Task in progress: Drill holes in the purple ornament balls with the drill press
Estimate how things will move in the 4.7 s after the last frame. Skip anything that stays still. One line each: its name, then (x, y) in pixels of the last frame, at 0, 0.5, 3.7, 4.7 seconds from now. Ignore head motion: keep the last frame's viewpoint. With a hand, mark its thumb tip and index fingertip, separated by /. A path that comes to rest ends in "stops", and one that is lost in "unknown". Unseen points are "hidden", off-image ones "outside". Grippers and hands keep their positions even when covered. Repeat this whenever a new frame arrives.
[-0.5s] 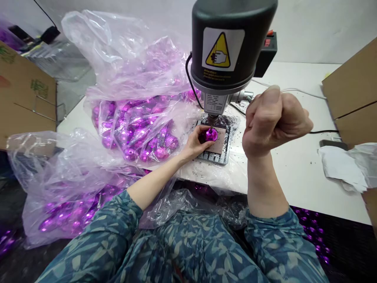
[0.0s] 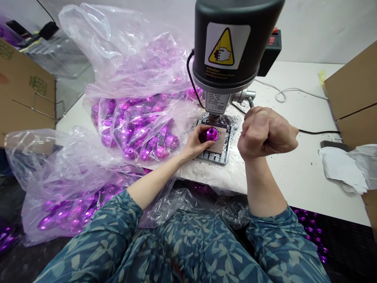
drill press feed lever: (252, 103) (251, 104) (256, 91) (256, 93)
purple ornament ball: hidden hidden (185, 123) (200, 129)
left hand: (216, 142)/(210, 128) (216, 142)/(210, 128) (186, 129)/(184, 125) (203, 126)/(192, 124)
right hand: (257, 115)/(255, 141) (255, 114)/(255, 142) (312, 18)/(274, 102) (304, 33)/(276, 102)

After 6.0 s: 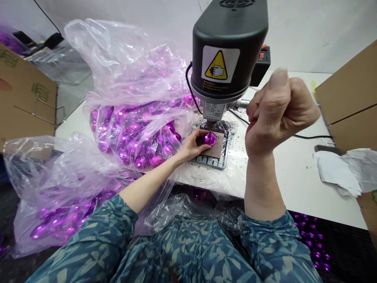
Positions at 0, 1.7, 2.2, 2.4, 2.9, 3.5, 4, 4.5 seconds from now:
purple ornament ball: hidden hidden (170, 128) (183, 128) (194, 132) (200, 133) (207, 138) (210, 139)
left hand: (213, 147)/(208, 134) (196, 208)/(203, 202) (176, 143)/(179, 135) (186, 133)/(187, 123) (195, 129)/(193, 125) (203, 134)/(200, 125) (210, 144)/(207, 130) (212, 147)/(210, 133)
right hand: (277, 73)/(267, 120) (275, 64)/(263, 112) (278, 67)/(260, 115) (277, 70)/(263, 120) (275, 75)/(266, 123) (274, 78)/(268, 121) (273, 83)/(269, 124) (268, 90)/(262, 130)

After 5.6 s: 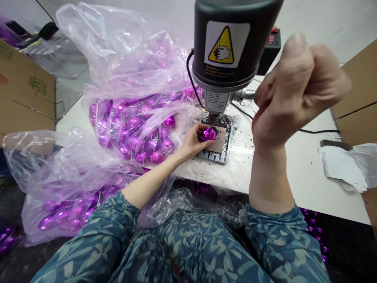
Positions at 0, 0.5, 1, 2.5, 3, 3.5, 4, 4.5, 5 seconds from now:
purple ornament ball: (170, 121) (170, 121) (174, 119) (212, 132) (213, 133) (213, 134) (212, 133) (206, 191) hidden
left hand: (213, 141)/(207, 129) (200, 198)/(205, 189) (180, 125)/(182, 115) (213, 140)/(209, 125) (215, 141)/(209, 127) (215, 141)/(209, 128) (215, 142)/(209, 127) (206, 204)/(210, 197) (174, 114)/(177, 111)
right hand: (289, 45)/(272, 105) (307, 28)/(274, 96) (296, 41)/(268, 102) (292, 60)/(278, 108) (290, 64)/(278, 115) (266, 100)/(259, 133) (270, 93)/(255, 130) unknown

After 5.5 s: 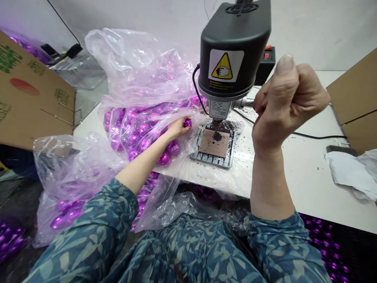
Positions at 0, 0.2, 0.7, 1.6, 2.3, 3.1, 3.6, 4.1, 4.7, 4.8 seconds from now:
purple ornament ball: (187, 123) (193, 132) (208, 134) (215, 139) (215, 139) (212, 187) hidden hidden hidden hidden
purple ornament ball: hidden hidden hidden hidden hidden hidden hidden (189, 121) (208, 135) (209, 136)
left hand: (188, 129)/(190, 121) (193, 126)/(193, 124) (211, 136)/(207, 126) (218, 145)/(214, 133) (218, 145)/(213, 133) (216, 194)/(215, 180) (185, 130)/(189, 128) (195, 124)/(192, 122) (209, 138)/(206, 128) (212, 139)/(208, 129)
right hand: (284, 59)/(273, 108) (282, 59)/(273, 110) (282, 68)/(273, 110) (271, 87)/(268, 125) (252, 123)/(256, 144) (282, 58)/(276, 99) (296, 43)/(271, 105) (291, 52)/(273, 109) (292, 60)/(273, 108) (288, 63)/(273, 109)

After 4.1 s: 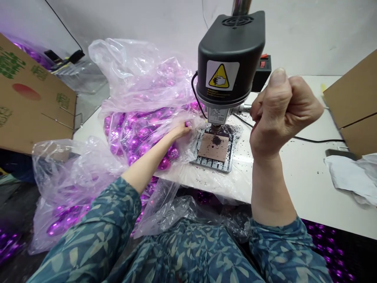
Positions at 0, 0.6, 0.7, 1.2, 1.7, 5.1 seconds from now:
purple ornament ball: (188, 125) (207, 139) (208, 140) (213, 141) (215, 143) hidden
left hand: (194, 127)/(191, 125) (208, 142)/(205, 132) (210, 143)/(207, 133) (216, 150)/(213, 135) (217, 150)/(212, 137) unknown
right hand: (283, 65)/(269, 116) (284, 73)/(270, 115) (281, 76)/(270, 116) (275, 79)/(269, 121) (274, 80)/(268, 118) (283, 53)/(268, 107)

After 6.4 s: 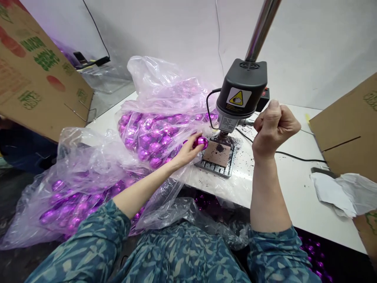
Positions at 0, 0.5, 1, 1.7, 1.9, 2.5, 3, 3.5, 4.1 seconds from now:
purple ornament ball: (201, 143) (206, 148) (211, 146) (216, 150) (217, 150) (217, 150) (217, 151) (214, 186) hidden
left hand: (203, 145)/(204, 135) (208, 144)/(208, 141) (214, 148)/(212, 142) (219, 156)/(217, 143) (220, 157)/(219, 145) (219, 157)/(219, 145) (219, 157)/(219, 145) (215, 192)/(217, 179) (197, 155)/(202, 152)
right hand: (275, 100)/(263, 129) (274, 103)/(264, 128) (275, 106)/(266, 129) (275, 108)/(267, 127) (275, 109)/(267, 127) (263, 125)/(257, 146) (251, 139)/(250, 155) (273, 102)/(268, 122) (273, 102)/(267, 126)

